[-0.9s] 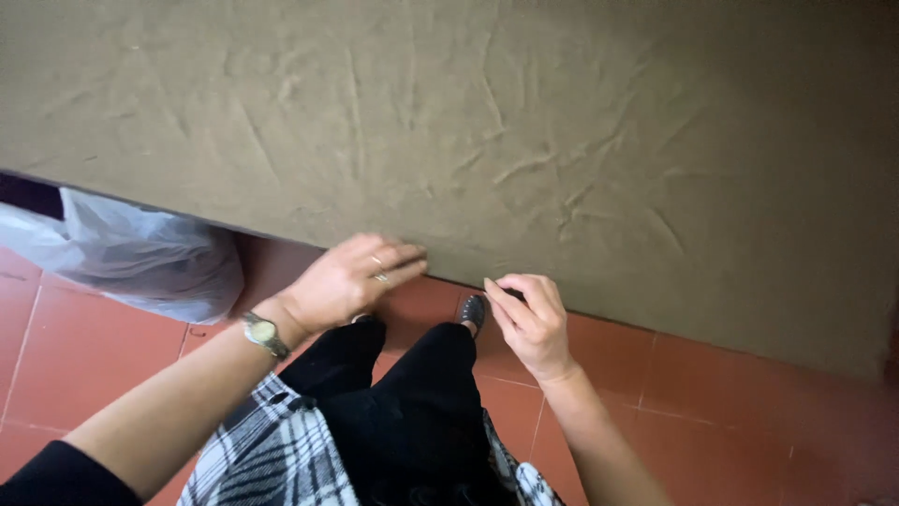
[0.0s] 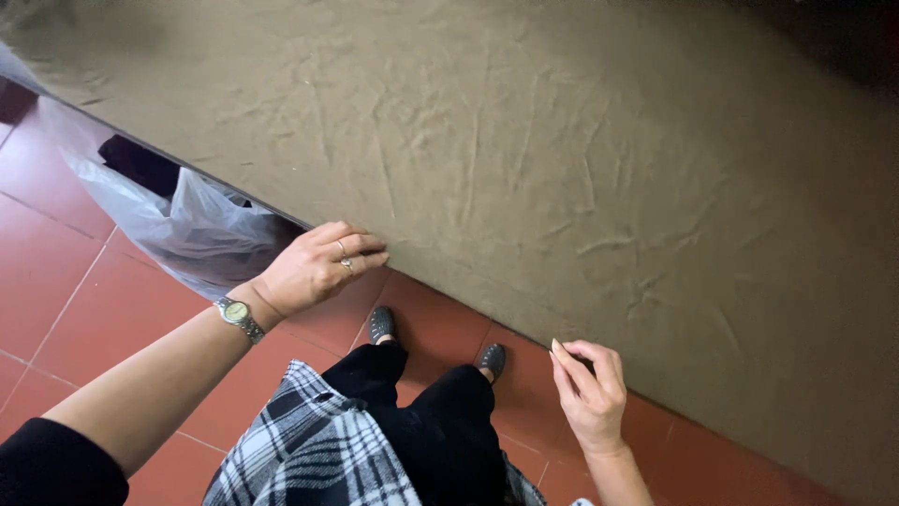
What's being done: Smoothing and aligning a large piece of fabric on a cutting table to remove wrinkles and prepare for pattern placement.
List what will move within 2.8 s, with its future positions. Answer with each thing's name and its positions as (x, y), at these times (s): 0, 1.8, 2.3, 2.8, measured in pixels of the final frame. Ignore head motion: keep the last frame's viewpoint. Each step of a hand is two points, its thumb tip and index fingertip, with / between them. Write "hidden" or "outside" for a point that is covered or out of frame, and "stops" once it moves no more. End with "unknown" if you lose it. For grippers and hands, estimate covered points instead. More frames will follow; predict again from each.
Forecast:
large olive-brown fabric: (485, 148) (508, 122) (531, 104) (460, 106)
left hand: (363, 264)/(385, 257) (289, 125)/(281, 70) (352, 86)/(323, 22) (399, 76)/(396, 19)
right hand: (555, 349)/(555, 347) (640, 293)/(639, 273) (711, 246)/(753, 226) (694, 179)/(707, 155)

